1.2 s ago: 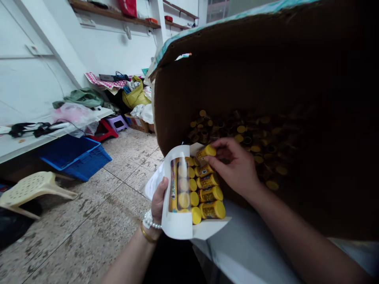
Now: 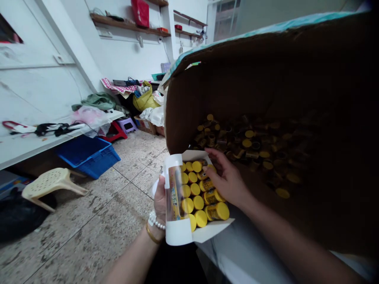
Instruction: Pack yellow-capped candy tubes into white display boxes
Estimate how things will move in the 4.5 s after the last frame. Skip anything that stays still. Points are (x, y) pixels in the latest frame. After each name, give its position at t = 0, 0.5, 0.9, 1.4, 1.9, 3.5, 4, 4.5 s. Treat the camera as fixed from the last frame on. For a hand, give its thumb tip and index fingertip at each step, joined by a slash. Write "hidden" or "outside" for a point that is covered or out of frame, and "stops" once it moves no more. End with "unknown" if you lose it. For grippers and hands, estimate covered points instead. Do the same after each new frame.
white and yellow display box: (194, 197) (200, 213) (199, 208) (191, 193) (183, 210) (170, 272) (144, 263) hidden
yellow-capped candy tube: hidden hidden (214, 164) (200, 158) (190, 171) (182, 204) (165, 196) hidden
left hand: (169, 177)/(194, 170) (184, 182)/(204, 178) (181, 180)/(203, 175) (169, 173)/(192, 164) (161, 194)/(176, 191) (152, 223)/(169, 230) (125, 222)/(146, 228) unknown
right hand: (205, 168)/(205, 150) (210, 173)/(207, 169) (210, 167)/(213, 166) (229, 150)/(236, 143) (242, 178)/(239, 163) (192, 203)/(187, 193) (157, 229)/(163, 221) (203, 213)/(209, 210)

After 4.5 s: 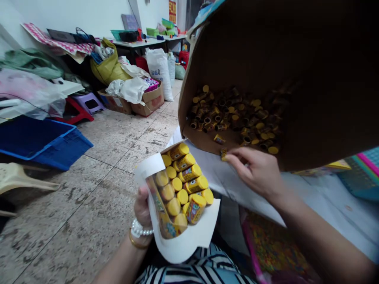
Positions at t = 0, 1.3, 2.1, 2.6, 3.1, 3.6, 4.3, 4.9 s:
white and yellow display box: hidden (172, 197) (171, 197) (173, 184) (179, 184) (181, 186) (190, 190) (180, 185)
yellow-capped candy tube: hidden (173, 153) (172, 153) (170, 143) (177, 142) (180, 142) (187, 145) (179, 144)
yellow-capped candy tube: hidden hidden hidden (193, 192) (198, 191) (200, 193) (208, 198) (197, 197)
yellow-capped candy tube: (224, 153) (187, 197) (181, 190) (186, 180) (192, 178) (195, 180) (202, 185) (191, 182)
yellow-capped candy tube: (219, 139) (219, 139) (219, 139) (217, 137) (189, 158) (188, 168) (196, 174) (184, 170)
yellow-capped candy tube: hidden hidden hidden hidden hidden hidden (193, 159) (178, 159)
right hand: (224, 161)/(225, 159) (192, 205)/(192, 203) (181, 200)/(178, 192) (216, 140)/(216, 137) (194, 158)/(191, 149) (237, 144)/(239, 142) (193, 163)/(195, 149) (227, 139)/(223, 134)

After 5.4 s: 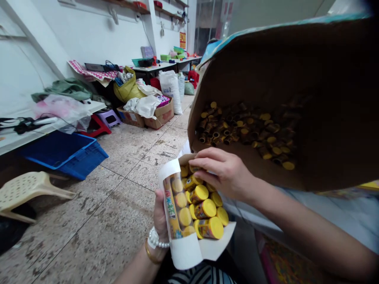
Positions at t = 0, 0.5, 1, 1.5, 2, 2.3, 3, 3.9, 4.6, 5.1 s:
white and yellow display box: (193, 211) (197, 219) (190, 203) (187, 202) (193, 208) (198, 204) (195, 208) (192, 213) stops
yellow-capped candy tube: (210, 228) (215, 237) (206, 223) (209, 223) (213, 223) (218, 220) (217, 223) (210, 233) (211, 230) (216, 230)
yellow-capped candy tube: (204, 209) (210, 216) (200, 204) (203, 205) (206, 205) (211, 204) (212, 204) (205, 211) (208, 210) (211, 210)
yellow-capped candy tube: (198, 194) (203, 199) (193, 189) (198, 188) (198, 191) (204, 190) (200, 192) hidden hidden hidden
yellow-capped candy tube: (193, 181) (192, 179) (190, 176) (193, 175) (195, 178) (200, 176) (199, 180) (193, 185) (194, 184) (197, 182)
yellow-capped candy tube: (195, 167) (196, 167) (187, 164) (189, 162) (191, 164) (196, 164) (195, 166) (189, 171) (190, 171) (192, 170)
yellow-capped candy tube: hidden hidden hidden (204, 217) (203, 235) (210, 232) (207, 236) (198, 246) (199, 241) (203, 242)
yellow-capped candy tube: hidden hidden hidden (283, 169) (259, 169) (247, 170) (197, 212) (188, 223) (191, 218) (199, 216)
left hand: (159, 188)/(184, 174) (163, 189)/(189, 179) (157, 184)/(186, 172) (157, 184)/(187, 171) (161, 184)/(189, 177) (166, 186)/(193, 174) (164, 187)/(192, 180) (159, 188)/(192, 177) (161, 189)/(195, 179) (164, 189)/(197, 183)
right hand: (198, 171)/(192, 164) (195, 179)/(188, 166) (254, 151)/(255, 154) (207, 230)/(200, 215) unknown

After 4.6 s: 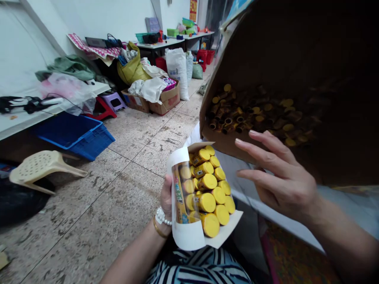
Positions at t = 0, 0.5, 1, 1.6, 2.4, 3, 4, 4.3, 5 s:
white and yellow display box: (201, 196) (204, 197) (206, 199) (197, 201) (205, 206) (205, 202) (212, 212) (206, 201) (253, 189)
yellow-capped candy tube: (220, 214) (226, 215) (227, 218) (218, 218) (226, 224) (227, 220) (234, 230) (228, 214) hidden
yellow-capped candy tube: (217, 195) (221, 195) (223, 198) (215, 199) (223, 204) (223, 201) (230, 208) (222, 195) hidden
yellow-capped candy tube: (207, 223) (213, 225) (215, 228) (205, 229) (213, 236) (214, 230) (221, 240) (215, 226) hidden
yellow-capped candy tube: (203, 202) (214, 201) (214, 207) (200, 207) (213, 215) (216, 209) (219, 218) (209, 206) hidden
yellow-capped candy tube: hidden hidden (233, 165) (196, 188) (204, 194) (206, 191) (211, 196) (203, 187) hidden
yellow-capped candy tube: hidden hidden hidden hidden hidden (286, 137) (215, 162) (190, 158) hidden
left hand: (170, 172)/(204, 164) (173, 172)/(208, 169) (173, 174)/(203, 167) (165, 175)/(198, 164) (172, 180)/(201, 171) (176, 178)/(202, 166) (176, 181)/(205, 177) (168, 178)/(199, 168) (228, 217)/(230, 211)
right hand: (250, 172)/(230, 176) (260, 155)/(260, 147) (238, 171)/(230, 147) (273, 137)/(272, 144) (284, 120)/(288, 118) (284, 137)/(281, 132) (214, 169)/(212, 153) (240, 172)/(241, 140) (297, 176)/(287, 165)

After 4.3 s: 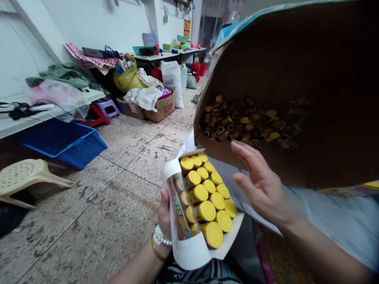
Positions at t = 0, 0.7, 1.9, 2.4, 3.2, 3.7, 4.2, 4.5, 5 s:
white and yellow display box: (201, 208) (246, 195) (247, 199) (250, 197) (249, 176) (252, 178) (250, 190) (252, 193) (254, 196)
left hand: (163, 185)/(194, 175) (223, 224)/(225, 217) (219, 171)/(220, 164) (210, 196)/(232, 175) (235, 178)/(230, 150) (244, 197)/(231, 154) (232, 209)/(224, 168) (236, 211)/(224, 170) (235, 215)/(225, 174)
right hand: (232, 178)/(232, 148) (284, 181)/(275, 171) (277, 190)/(279, 184) (285, 206)/(273, 189) (264, 186)/(269, 158) (268, 190)/(269, 167) (275, 218)/(279, 192) (269, 219)/(283, 182) (267, 230)/(290, 199)

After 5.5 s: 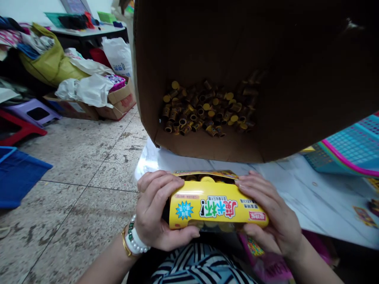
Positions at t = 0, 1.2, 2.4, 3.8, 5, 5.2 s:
white and yellow display box: (216, 203) (221, 197) (211, 206) (212, 187) (198, 191) (192, 187)
left hand: (200, 231)/(185, 185) (222, 214)/(200, 175) (204, 214)/(186, 180) (180, 163)/(185, 157) (176, 185)/(174, 164) (173, 190)/(174, 164)
right hand: (244, 230)/(241, 190) (240, 207)/(237, 179) (238, 185)/(236, 182) (228, 161)/(222, 156) (203, 188)/(199, 167) (199, 204)/(191, 163)

